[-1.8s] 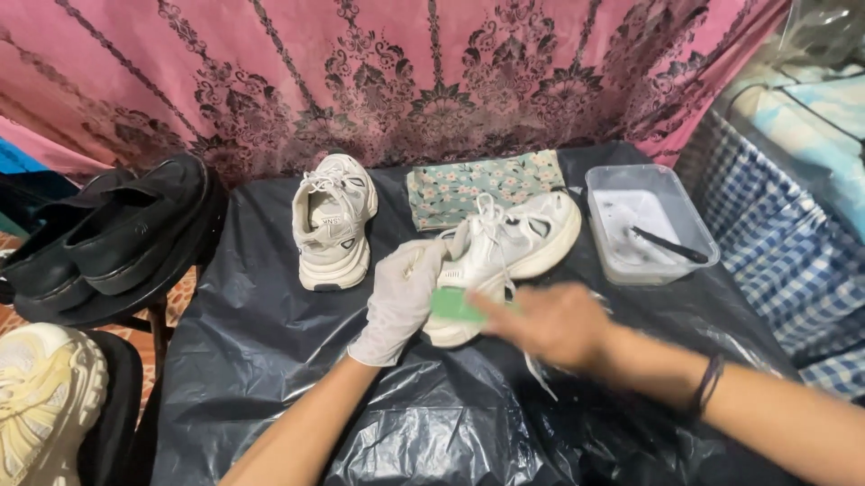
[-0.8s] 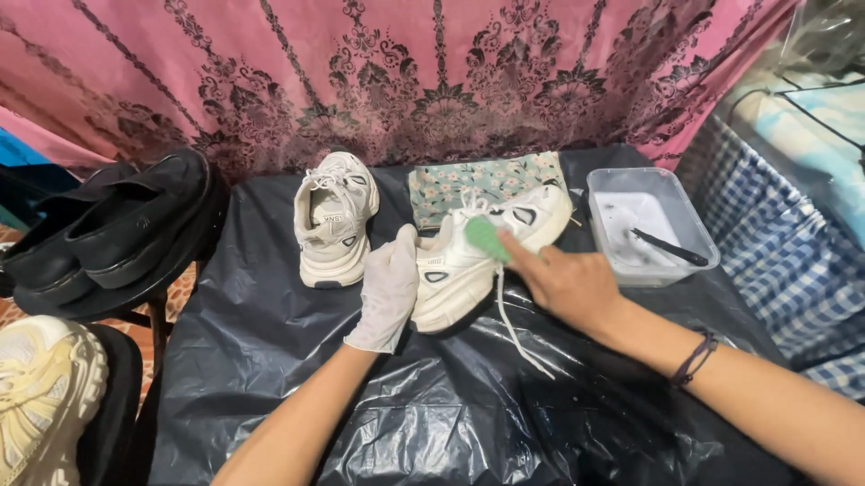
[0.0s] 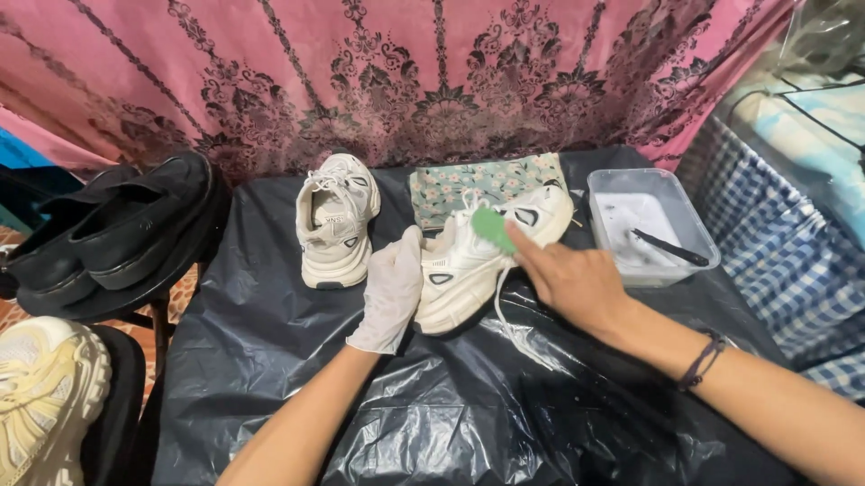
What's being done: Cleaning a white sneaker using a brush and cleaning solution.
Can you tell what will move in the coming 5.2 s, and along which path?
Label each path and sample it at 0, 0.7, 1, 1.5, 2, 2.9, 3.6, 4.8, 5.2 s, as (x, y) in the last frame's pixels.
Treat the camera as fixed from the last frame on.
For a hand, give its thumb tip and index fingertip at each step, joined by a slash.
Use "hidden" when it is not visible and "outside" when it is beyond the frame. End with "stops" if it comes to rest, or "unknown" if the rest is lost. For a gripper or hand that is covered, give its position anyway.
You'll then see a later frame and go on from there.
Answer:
white sneaker: (487, 262) (492, 267) (496, 253) (501, 254) (507, 270) (507, 276) (508, 280) (505, 288) (504, 293)
green scrub brush: (493, 229) (495, 235) (474, 258) (477, 259) (462, 291) (482, 286) (476, 303) (475, 313) (451, 332)
left hand: (419, 227)/(436, 240) (428, 238)/(440, 252) (425, 239)/(436, 254) (428, 239)/(441, 253) (434, 243)/(447, 257) (445, 255)/(460, 270) (471, 307)/(473, 298) (455, 305)/(444, 304) (442, 280)/(459, 292)
right hand: (520, 263)/(503, 233) (526, 268)/(506, 239) (519, 291)/(492, 264) (516, 295)/(496, 266) (513, 317)/(486, 295) (516, 320)/(495, 291) (498, 331)/(480, 297) (495, 339)/(471, 305) (474, 356)/(452, 321)

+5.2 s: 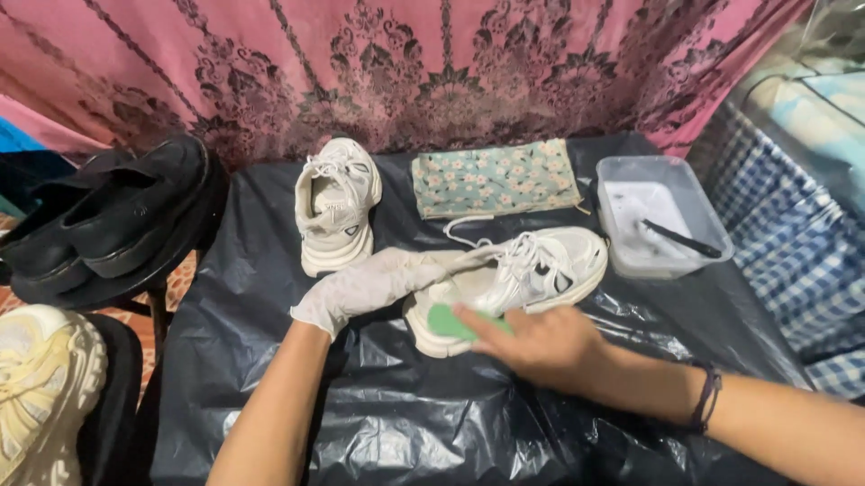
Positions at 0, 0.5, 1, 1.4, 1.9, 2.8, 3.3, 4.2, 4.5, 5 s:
green scrub brush: (456, 323) (479, 311) (477, 298) (476, 298) (467, 303) (455, 294) (458, 295) (454, 308) (481, 318) (459, 311)
left hand: (447, 269)/(464, 282) (456, 277)/(473, 281) (462, 278)/(476, 289) (467, 275)/(492, 270) (464, 278)/(494, 259) (457, 279)/(484, 262) (464, 287)/(495, 266) (468, 287)/(499, 272) (470, 288)/(500, 272) (469, 289)/(487, 296)
right hand: (479, 347)/(457, 311) (507, 338)/(480, 297) (500, 328)/(475, 287) (499, 327)/(470, 290) (493, 329)/(464, 296) (484, 320)/(451, 288) (490, 320)/(456, 291) (492, 331)/(457, 303) (521, 338)/(485, 311) (494, 330)/(462, 305)

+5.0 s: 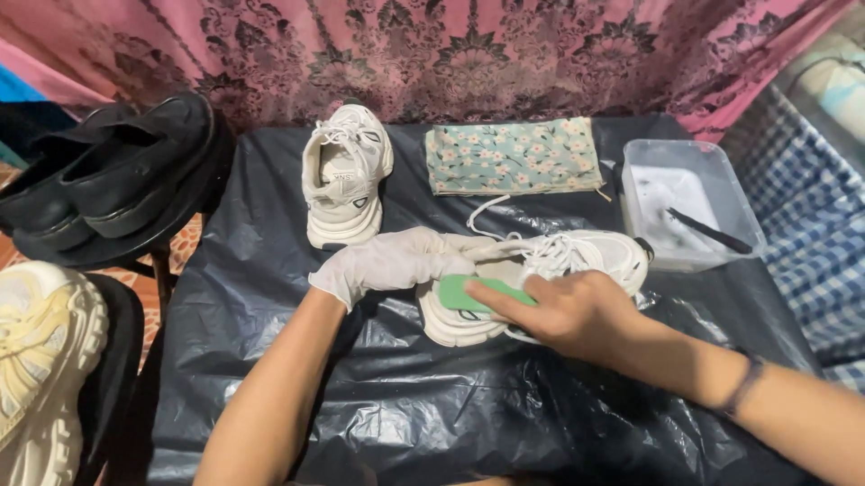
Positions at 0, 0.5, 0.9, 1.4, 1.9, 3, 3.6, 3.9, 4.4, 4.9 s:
white sneaker: (530, 270) (534, 264) (532, 262) (535, 265) (541, 277) (541, 279) (536, 282) (541, 283) (543, 281) (531, 281)
green scrub brush: (468, 294) (464, 290) (461, 281) (466, 283) (489, 307) (670, 218) (681, 215) (681, 223) (692, 205) (698, 190)
left hand: (480, 272)/(499, 281) (483, 265)/(499, 277) (481, 256)/(507, 251) (480, 259)/(509, 256) (474, 260)/(520, 251) (470, 254)/(478, 289) (476, 259)/(502, 257) (475, 258)/(479, 290) (477, 301)/(445, 293) (486, 277)/(518, 241)
right hand: (503, 316)/(471, 289) (506, 313)/(476, 286) (503, 306)/(472, 279) (503, 305)/(470, 280) (543, 313)/(497, 298) (722, 216)/(726, 225) (709, 221)/(711, 212) (709, 232)/(703, 213) (721, 215)/(731, 217) (731, 201)/(754, 199)

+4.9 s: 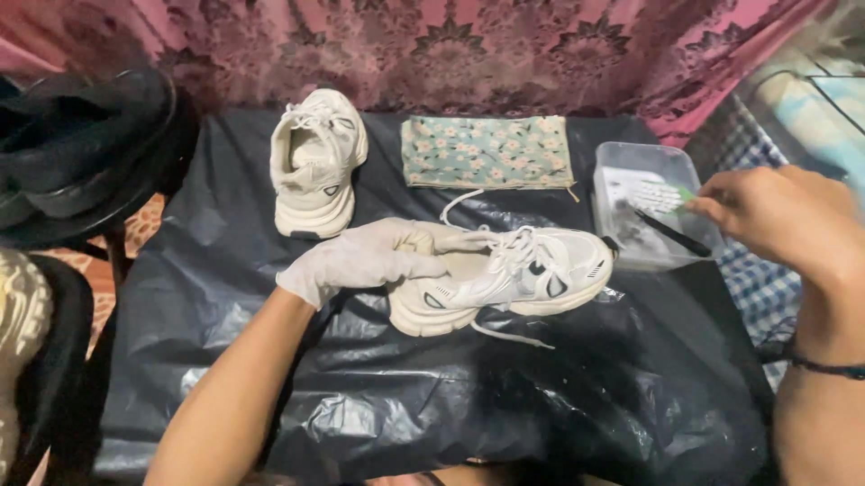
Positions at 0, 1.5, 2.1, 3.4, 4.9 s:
white sneaker: (500, 281) (500, 248) (493, 251) (494, 248) (463, 281)
green scrub brush: (662, 197) (422, 297) (445, 284) (465, 277) (504, 320)
left hand: (455, 275)/(489, 240) (432, 221)/(432, 241) (432, 219)/(433, 238) (437, 208)/(401, 232) (439, 389)/(382, 277)
right hand: (692, 209)/(712, 208) (455, 299)/(430, 278) (472, 303)/(441, 277) (482, 298)/(464, 269) (518, 351)/(510, 312)

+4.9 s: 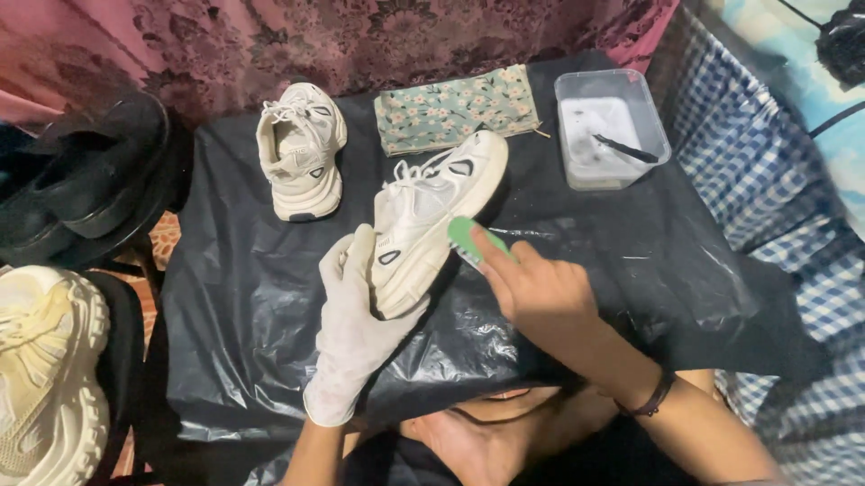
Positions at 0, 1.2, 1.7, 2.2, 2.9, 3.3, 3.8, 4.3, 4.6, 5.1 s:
white sneaker: (435, 219) (436, 234) (432, 231) (433, 231) (436, 231) (433, 234) stops
green scrub brush: (470, 240) (469, 224) (465, 232) (445, 268) (437, 278) (423, 303) (459, 245) (455, 246) (418, 322) (421, 314)
left hand: (429, 311)/(366, 228) (438, 316)/(369, 253) (434, 308)/(367, 251) (439, 312)/(367, 254) (439, 314)/(370, 256) (430, 315)/(381, 247) (440, 321)/(378, 249) (442, 321)/(353, 255) stops
right hand: (485, 263)/(475, 233) (484, 249)/(480, 218) (480, 261)/(476, 224) (466, 306)/(458, 261) (465, 315)/(450, 269) (463, 350)/(436, 294) (477, 272)/(469, 236) (471, 271)/(468, 232) (441, 356)/(427, 317) (445, 348)/(433, 307)

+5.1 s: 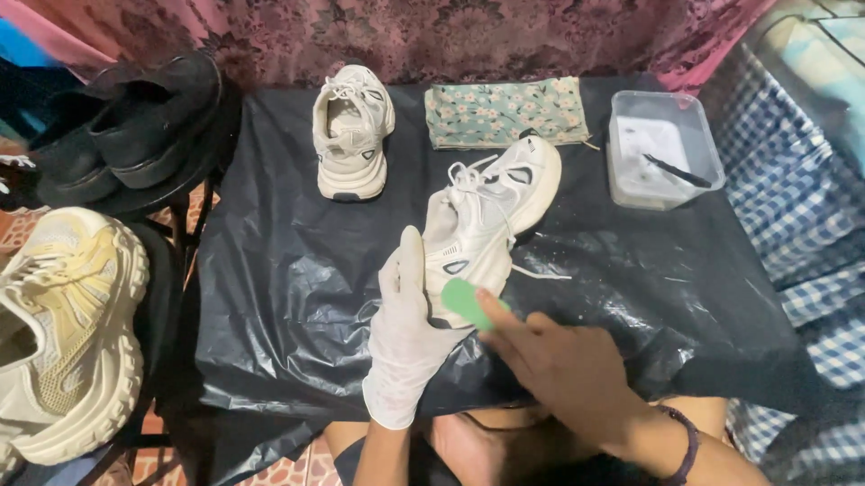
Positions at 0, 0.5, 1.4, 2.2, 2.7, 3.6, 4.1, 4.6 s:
white sneaker: (487, 227) (486, 227) (491, 224) (496, 237) (502, 241) (510, 246) (502, 238) (497, 237)
green scrub brush: (466, 302) (481, 267) (475, 240) (457, 269) (469, 278) (517, 245) (513, 257) (520, 239)
left hand: (479, 310)/(408, 234) (486, 305)/(409, 236) (485, 307)/(405, 241) (474, 301)/(398, 262) (477, 306)/(406, 265) (469, 300)/(427, 268) (488, 313)/(405, 257) (495, 306)/(389, 247)
right hand: (485, 340)/(481, 296) (495, 300)/(498, 258) (491, 276)/(490, 232) (474, 309)/(475, 263) (488, 323)/(487, 277) (531, 279)/(536, 241) (528, 294)/(533, 254) (533, 270)/(538, 240)

